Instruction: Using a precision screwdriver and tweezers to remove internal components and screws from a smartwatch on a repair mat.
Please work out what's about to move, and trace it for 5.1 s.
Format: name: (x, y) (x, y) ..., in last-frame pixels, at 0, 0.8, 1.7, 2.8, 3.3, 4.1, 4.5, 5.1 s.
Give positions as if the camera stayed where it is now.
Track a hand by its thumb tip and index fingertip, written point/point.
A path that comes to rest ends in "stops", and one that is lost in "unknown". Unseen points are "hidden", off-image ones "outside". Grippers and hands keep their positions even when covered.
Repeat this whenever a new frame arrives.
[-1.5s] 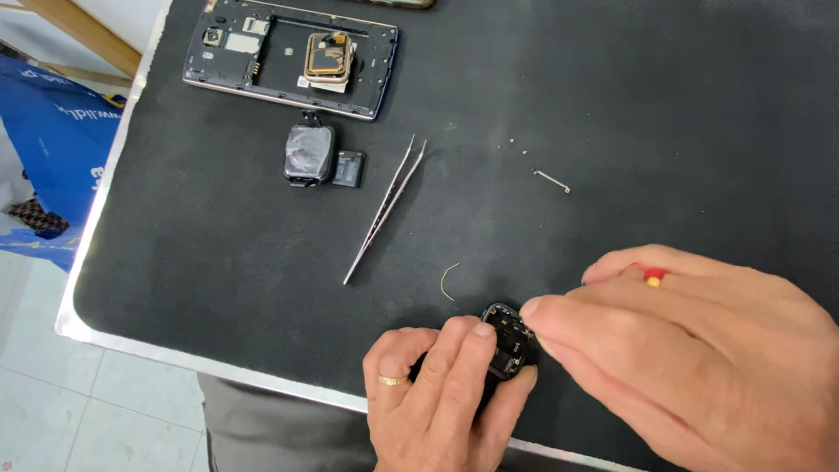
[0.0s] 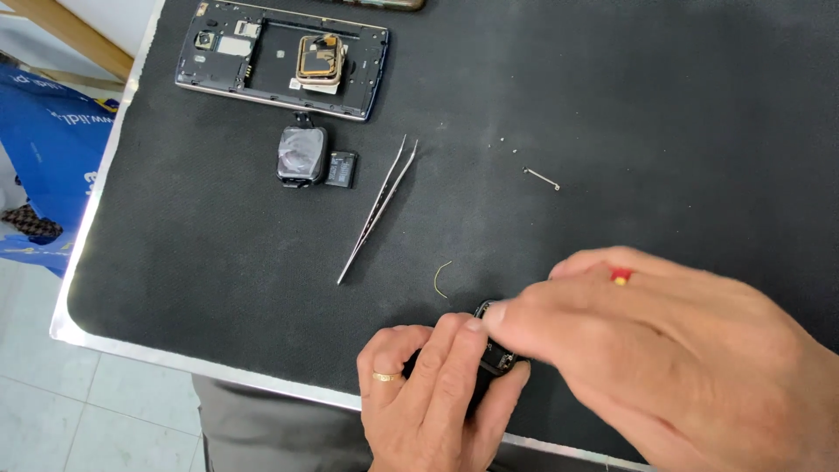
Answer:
right hand: (555, 333)/(500, 320) (587, 304)/(569, 345) (602, 356)/(525, 311) (591, 334)/(572, 367) (574, 300)/(518, 309) (596, 307)/(555, 330) (527, 323)/(519, 308) (566, 315)/(519, 303)

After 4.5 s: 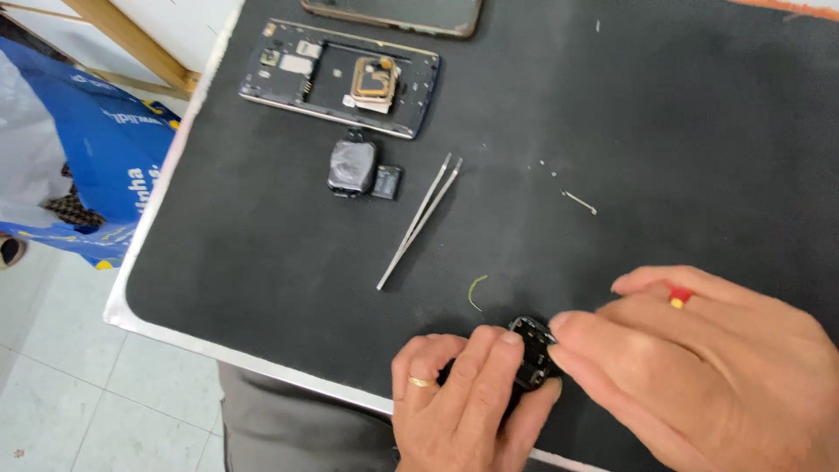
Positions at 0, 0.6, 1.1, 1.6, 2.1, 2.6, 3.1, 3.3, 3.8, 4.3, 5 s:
gold precision screwdriver with purple band: hidden hidden hidden (762, 134) (721, 149) (714, 152) (724, 174) (729, 185) (731, 194) (707, 196) (709, 196)
curved metal tweezers: (419, 223) (419, 223) (419, 223) (419, 223) (419, 223) hidden hidden hidden (416, 226) (418, 211) (508, 186)
left hand: (551, 364)/(513, 341) (549, 363)/(513, 343) (551, 361)/(517, 338) (526, 405)/(514, 307) (542, 390)/(539, 300) (555, 207)/(557, 198) (547, 190)/(516, 207) (506, 194)/(515, 210) (442, 185)/(388, 215) (422, 214)/(398, 239) (545, 197)/(553, 182)
right hand: (568, 340)/(564, 325) (602, 336)/(557, 321) (602, 344)/(587, 320) (771, 95)/(810, 50) (722, 113)/(748, 71) (711, 120)/(733, 71) (699, 156)/(699, 122) (698, 162)/(708, 159) (716, 199)/(701, 196) (722, 204)/(692, 195) (719, 203)/(693, 193)

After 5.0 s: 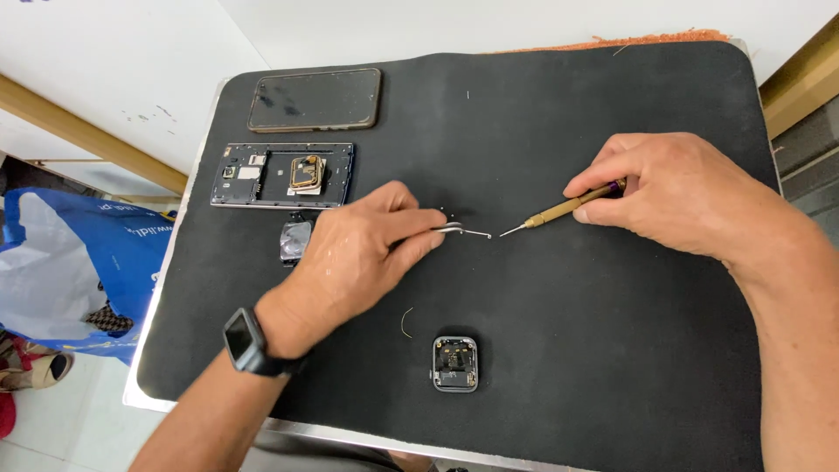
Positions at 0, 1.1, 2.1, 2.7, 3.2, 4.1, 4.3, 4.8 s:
curved metal tweezers: (417, 232) (416, 225) (360, 319) (325, 342) (353, 347) (395, 317) stops
thin metal bracket: (476, 233) (477, 233) (427, 351) (389, 367) (409, 378) (447, 342) stops
left hand: (436, 236)/(444, 223) (446, 220)/(411, 238) (385, 342)/(390, 339) (348, 358)/(343, 375) (377, 360)/(330, 378) (409, 323)/(361, 314) (413, 325)/(363, 331) (416, 331)/(400, 342)
right hand: (585, 211)/(570, 206) (583, 214)/(569, 203) (586, 212)/(575, 194) (481, 350)/(440, 320) (438, 341)/(442, 348) (446, 332)/(452, 347) stops

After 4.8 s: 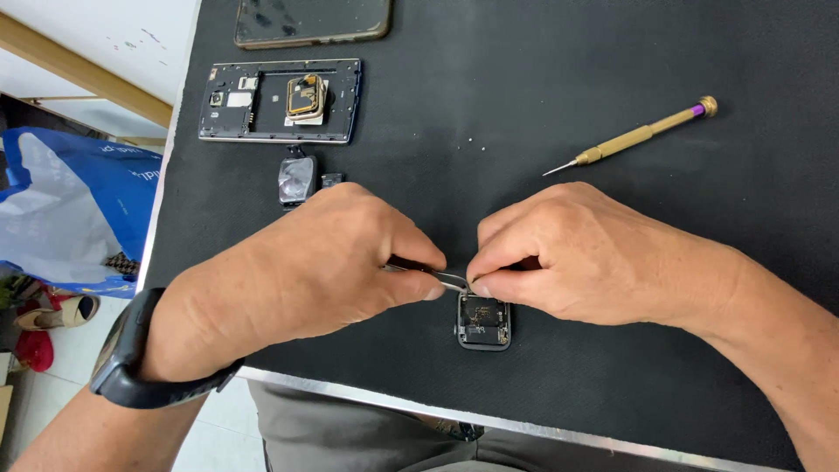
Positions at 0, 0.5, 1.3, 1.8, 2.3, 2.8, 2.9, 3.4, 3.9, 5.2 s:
gold precision screwdriver with purple band: (632, 138) (632, 138) (632, 138) (632, 138) (632, 138) (632, 138) (632, 138) (632, 138) (643, 141) (698, 230)
curved metal tweezers: (410, 269) (401, 299) (406, 296) (410, 301) (384, 301) (356, 284) stops
left hand: (438, 284)/(420, 296) (422, 300)/(420, 308) (429, 295)/(424, 305) (437, 297)/(408, 314) (405, 304)/(412, 282) (417, 294)/(397, 256) (479, 347)/(443, 282) (498, 354)/(456, 305) (503, 357)/(459, 287) (491, 359)/(456, 265)
right hand: (478, 282)/(485, 302) (477, 279)/(488, 303) (480, 280)/(488, 303) (481, 280)/(490, 301) (480, 282)/(494, 305) (478, 285)/(489, 296) (482, 283)/(494, 299) (487, 273)/(522, 297) (687, 166)/(650, 125) (671, 233)/(680, 174)

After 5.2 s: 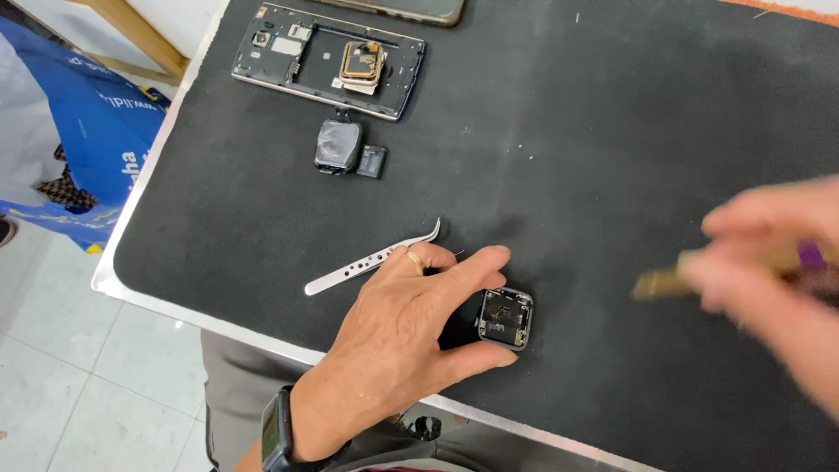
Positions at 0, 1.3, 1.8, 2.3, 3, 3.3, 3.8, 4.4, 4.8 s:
gold precision screwdriver with purple band: (721, 273) (569, 307) (562, 307) (547, 303) (519, 296) (515, 293) hidden hidden hidden
right hand: (697, 271)/(714, 221) (566, 314)/(563, 291) (561, 310)/(564, 289) (540, 308)/(519, 286) (514, 283)/(488, 255) (508, 280)/(489, 253) (517, 280)/(506, 271) (521, 269)/(498, 258) (524, 279)/(496, 261)

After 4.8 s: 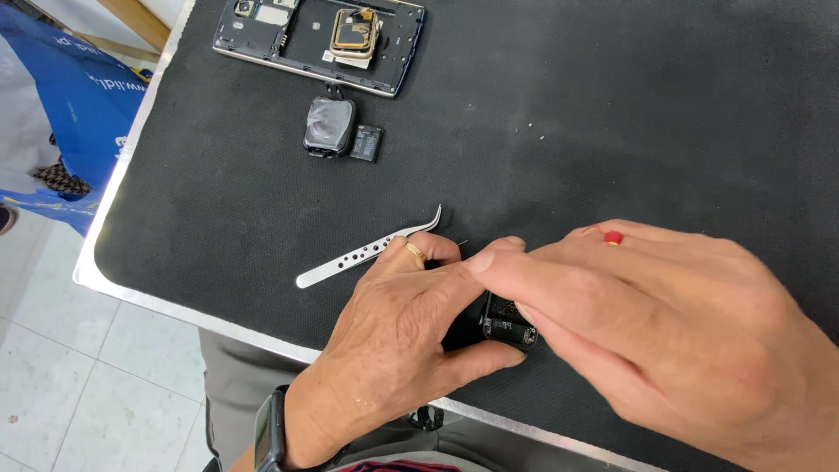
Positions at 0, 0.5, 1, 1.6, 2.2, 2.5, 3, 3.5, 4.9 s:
gold precision screwdriver with purple band: hidden hidden hidden hidden hidden hidden hidden (717, 169) (633, 130)
open smartwatch body: (511, 316) (514, 315) (515, 313) (514, 312) (515, 312) (515, 312) (517, 314) (518, 322) (525, 326)
left hand: (514, 355)/(515, 252) (517, 349)/(512, 246) (523, 349)/(512, 248) (523, 349)/(514, 252) (526, 351)/(513, 253) (529, 351)/(511, 253) (526, 345)/(516, 255) (529, 371)/(511, 267) (548, 363)/(532, 276)
right hand: (531, 279)/(499, 261) (571, 306)/(533, 256) (591, 322)/(541, 295) (582, 340)/(550, 282) (572, 312)/(543, 283) (593, 299)/(538, 298) (589, 325)/(553, 298) (706, 139)/(774, 84) (639, 103)/(670, 65)

